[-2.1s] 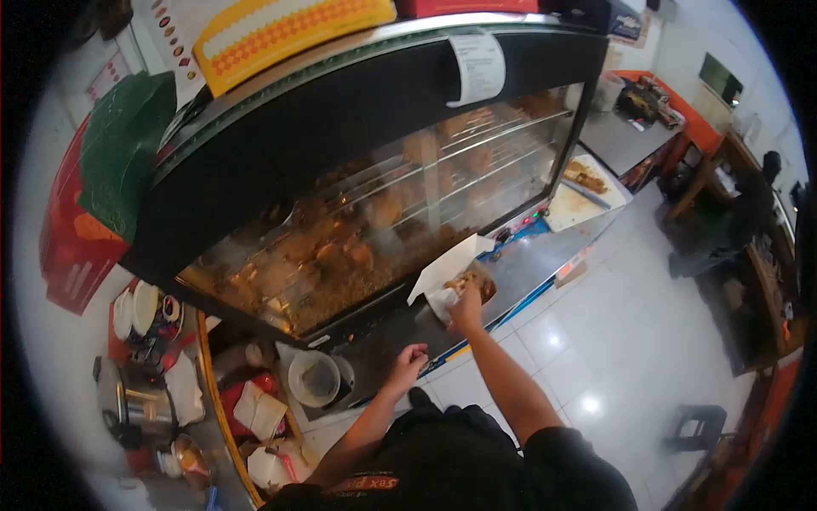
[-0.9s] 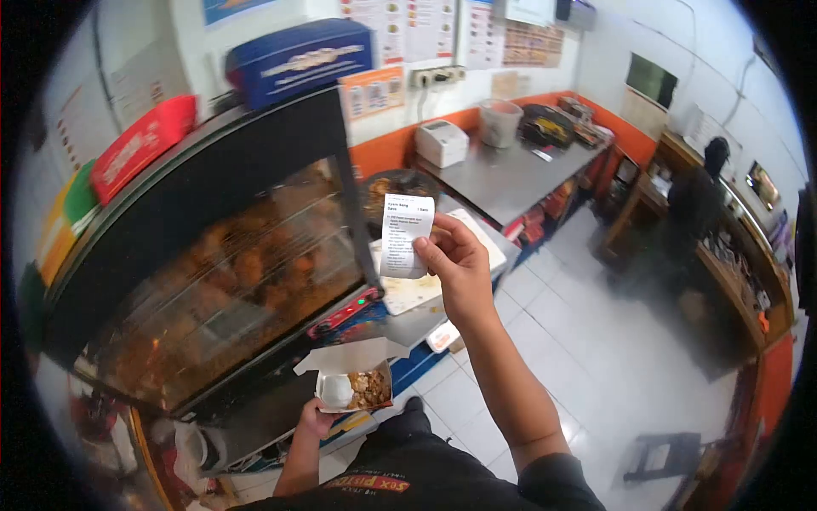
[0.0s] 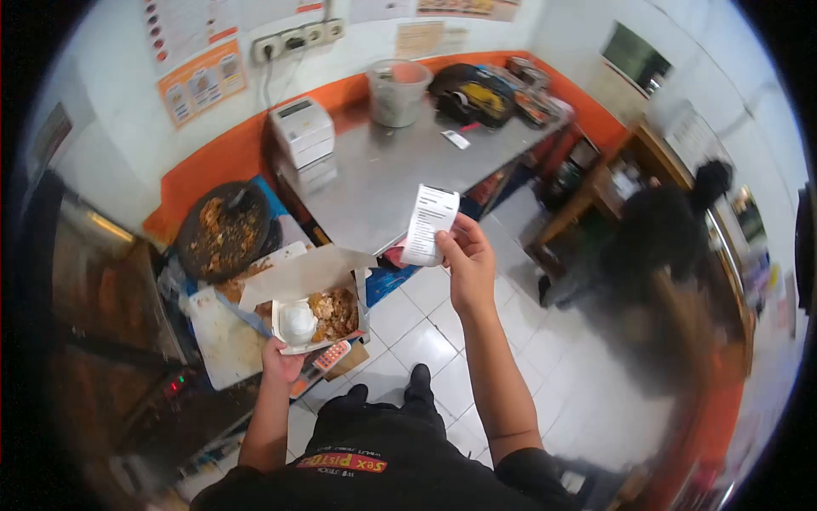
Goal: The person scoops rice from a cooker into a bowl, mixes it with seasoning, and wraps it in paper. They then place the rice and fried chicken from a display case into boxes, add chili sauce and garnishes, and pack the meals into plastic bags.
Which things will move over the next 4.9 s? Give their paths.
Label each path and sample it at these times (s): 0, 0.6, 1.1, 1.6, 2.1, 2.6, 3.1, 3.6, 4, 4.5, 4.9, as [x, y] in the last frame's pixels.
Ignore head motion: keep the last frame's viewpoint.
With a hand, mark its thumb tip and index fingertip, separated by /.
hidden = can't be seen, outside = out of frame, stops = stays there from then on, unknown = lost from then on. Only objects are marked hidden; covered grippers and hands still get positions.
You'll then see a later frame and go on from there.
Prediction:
large paper meal box with rice and chicken: [315, 314] [352, 219] stops
white printed order receipt: [430, 226] [383, 241] [388, 226] hidden hidden hidden hidden hidden hidden hidden hidden
clear plastic glove: hidden [208, 314] [190, 317] [179, 335] [238, 479] outside hidden hidden hidden hidden hidden
left hand: [282, 341]/[293, 315] [337, 238]/[336, 232] [203, 291]/[199, 293] [205, 345]/[205, 337] [245, 495]/[232, 481] outside unknown
right hand: [439, 229]/[443, 212] [383, 227]/[388, 217] [442, 274]/[448, 266] [345, 375]/[347, 367] [251, 487]/[248, 482] outside unknown

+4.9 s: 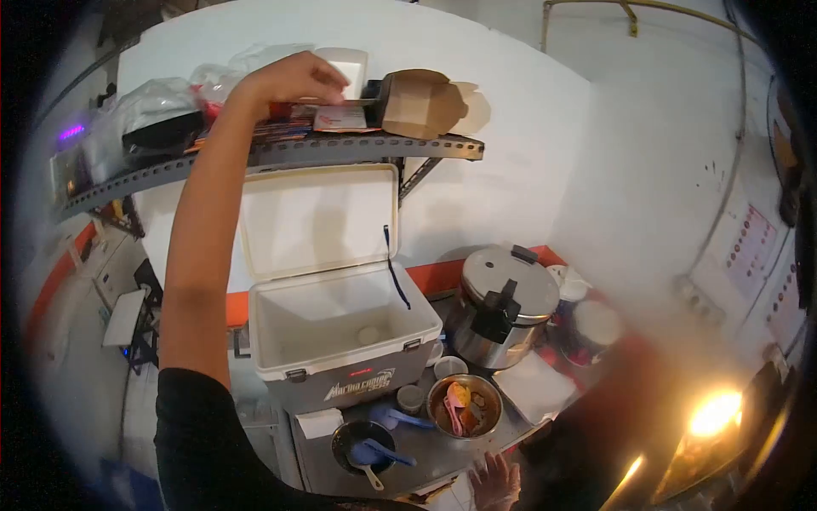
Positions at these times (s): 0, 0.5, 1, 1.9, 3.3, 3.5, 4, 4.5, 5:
clear plastic glove: [495, 483] [513, 499] outside hidden hidden hidden hidden hidden hidden
small white paper box: hidden [338, 82] outside hidden hidden hidden hidden hidden hidden
left hand: [338, 86]/[340, 82] [333, 78]/[335, 72] [308, 34]/[320, 8] unknown
right hand: [521, 464]/[501, 451] [536, 482]/[519, 472] outside unknown

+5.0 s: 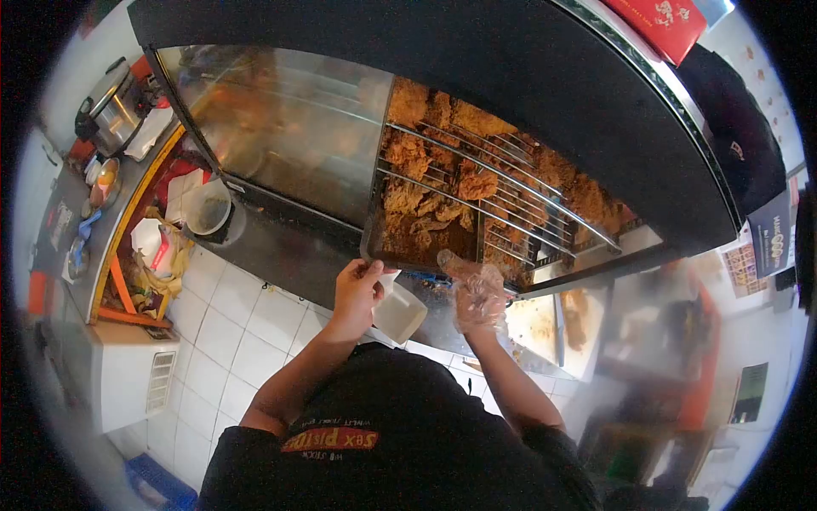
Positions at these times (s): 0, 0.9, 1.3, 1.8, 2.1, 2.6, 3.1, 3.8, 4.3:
clear plastic glove: [477, 295] [469, 242] [463, 251] [465, 246] [475, 247] [473, 242] [469, 242] [467, 240] [505, 251]
dark metal tray of fried chicken: [425, 224] [417, 242] [416, 243] [417, 244] [418, 240] [419, 242] [418, 246] [418, 239] [424, 231]
piece of crispy fried chicken: hidden hidden hidden hidden hidden hidden hidden [433, 231] [485, 221]
left hand: [380, 256]/[378, 262] [377, 283]/[376, 289] [377, 285]/[374, 291] [381, 287]/[380, 293] [380, 284]/[379, 293] [381, 285]/[378, 294] [382, 285]/[377, 294] [385, 286]/[381, 292] [388, 281]/[385, 287]
right hand: [456, 277]/[467, 271] [436, 229]/[432, 198] [433, 251]/[424, 211] [436, 255]/[430, 232] [443, 249]/[433, 224] [448, 248]/[435, 235] [439, 244]/[425, 224] [437, 239]/[429, 219] [493, 211]/[476, 198]

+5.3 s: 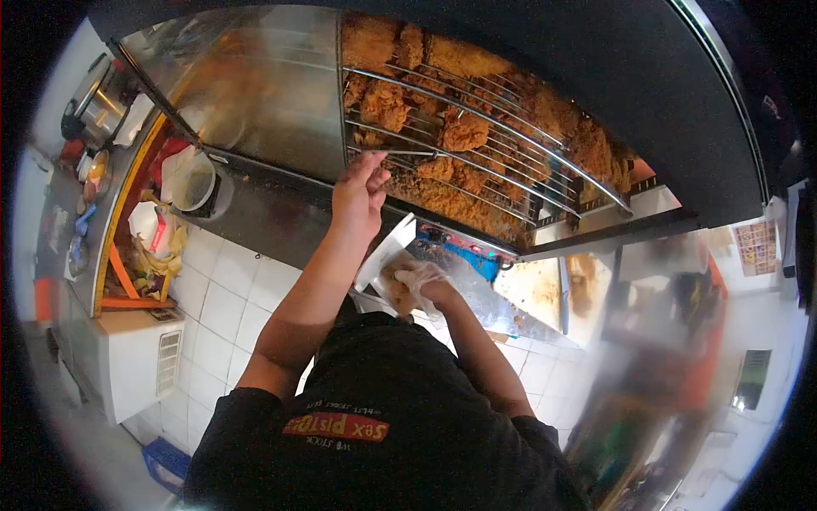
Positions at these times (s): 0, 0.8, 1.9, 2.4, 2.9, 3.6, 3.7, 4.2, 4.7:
clear plastic glove: [424, 278] [444, 330] [540, 230] stops
small white paper box: [392, 272] [392, 272] [392, 272] [408, 274] [410, 274] [492, 350] [511, 372] [568, 422] [611, 407]
sliding glass door: [271, 96] [271, 96] [277, 98] [396, 127] [525, 179] [525, 179] [525, 179] [525, 179] [514, 200]
dark metal tray of fried chicken: [402, 138] [383, 139] [383, 139] hidden hidden hidden hidden hidden hidden
piece of crispy fried chicken: [397, 289] [397, 272] [397, 272] [398, 273] [407, 282] [478, 346] [498, 370] [551, 423] [599, 409]
left hand: [369, 155]/[373, 151] [420, 289]/[422, 284] [286, 117]/[258, 126] [444, 196]/[388, 162] [462, 274]/[478, 233] [373, 372]/[379, 361] [371, 385]/[374, 375] [476, 341]/[476, 334] [543, 212]/[483, 198]
right hand: [398, 274]/[398, 270] [470, 329]/[451, 306] [534, 287]/[531, 286] [411, 289]/[414, 293] [421, 288]/[417, 290] [498, 374]/[500, 354] [515, 396]/[517, 379] [560, 439]/[559, 430] [604, 420]/[605, 414]

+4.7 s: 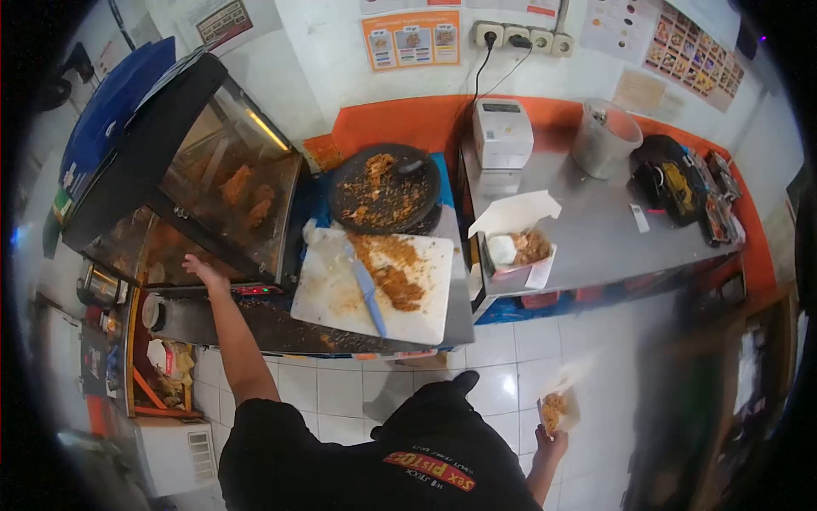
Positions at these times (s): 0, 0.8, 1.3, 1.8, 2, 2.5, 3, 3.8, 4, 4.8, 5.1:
large paper meal box with rice and chicken: [517, 247] [512, 247] [516, 243] [538, 240] [554, 230] [578, 227] [576, 225] [607, 193] stops
white printed order receipt: [541, 268] [541, 268] [541, 268] [573, 249] [586, 246] [607, 247] stops
small white paper box: [557, 406] [630, 272] [619, 221] [619, 221] [619, 221] [625, 211] [629, 206] stops
piece of crispy fried chicken: [553, 411] [625, 282] [616, 229] [616, 229] [616, 229] [620, 221] stops
small packet of green garnish: hidden hidden hidden hidden hidden hidden hidden hidden hidden [662, 126] [692, 185]
left hand: [185, 251]/[187, 259] [500, 253]/[484, 247] [506, 255]/[494, 250] [529, 251]/[518, 246] [547, 240]/[534, 235] [573, 233]/[560, 226] [572, 226]/[560, 222] [628, 143]/[628, 132] [629, 120]/[627, 112] [659, 119]/[661, 116] [690, 177]/[688, 175]
right hand: [553, 428]/[561, 416] [645, 284]/[640, 280] [589, 257]/[584, 248] [594, 261]/[585, 253] [605, 258]/[596, 249] [620, 249]/[611, 241] [620, 254]/[613, 246] [663, 250]/[656, 250] [677, 234]/[672, 233] [703, 205]/[700, 204] [698, 212]/[697, 213]

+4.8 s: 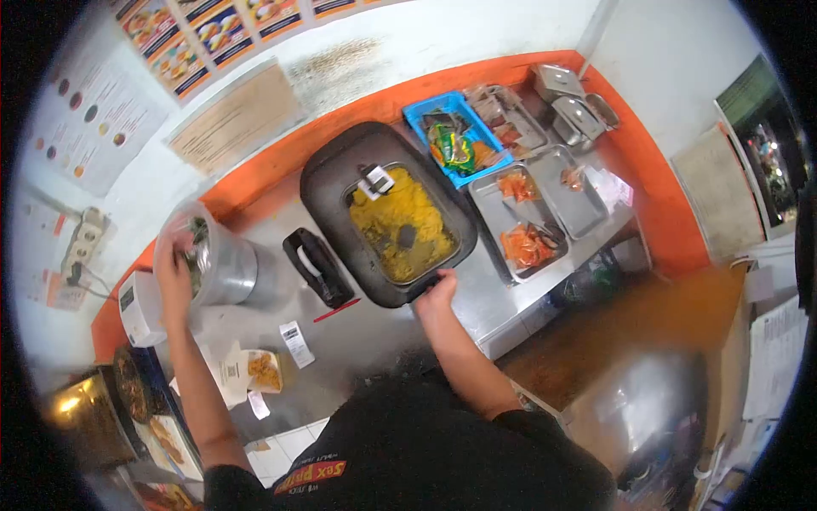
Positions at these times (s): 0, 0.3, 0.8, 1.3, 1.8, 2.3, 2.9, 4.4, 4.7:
small packet of green garnish: [192, 262] [306, 325] [355, 261] [291, 189] hidden hidden [331, 333] [196, 406] [196, 406]
black mesh food cover: [387, 213] [386, 213] [356, 152] [340, 114] stops
small grey scoop: [406, 236] [406, 236] [406, 236] [408, 235] [356, 208] [367, 218] [367, 234] [187, 388] [179, 383]
left hand: [181, 254]/[186, 234] [304, 302]/[306, 292] [366, 224]/[363, 198] [291, 135]/[312, 131] [378, 258]/[359, 239] [374, 260]/[356, 238] [331, 330]/[321, 299] [201, 427]/[195, 422] [203, 421]/[198, 416]
right hand: [439, 263]/[434, 260] [440, 269]/[438, 270] [444, 237]/[436, 219] [398, 247]/[411, 251] [371, 221]/[370, 215] [373, 232]/[378, 232] [376, 242]/[371, 253] [188, 390]/[185, 386] [183, 388]/[179, 381]

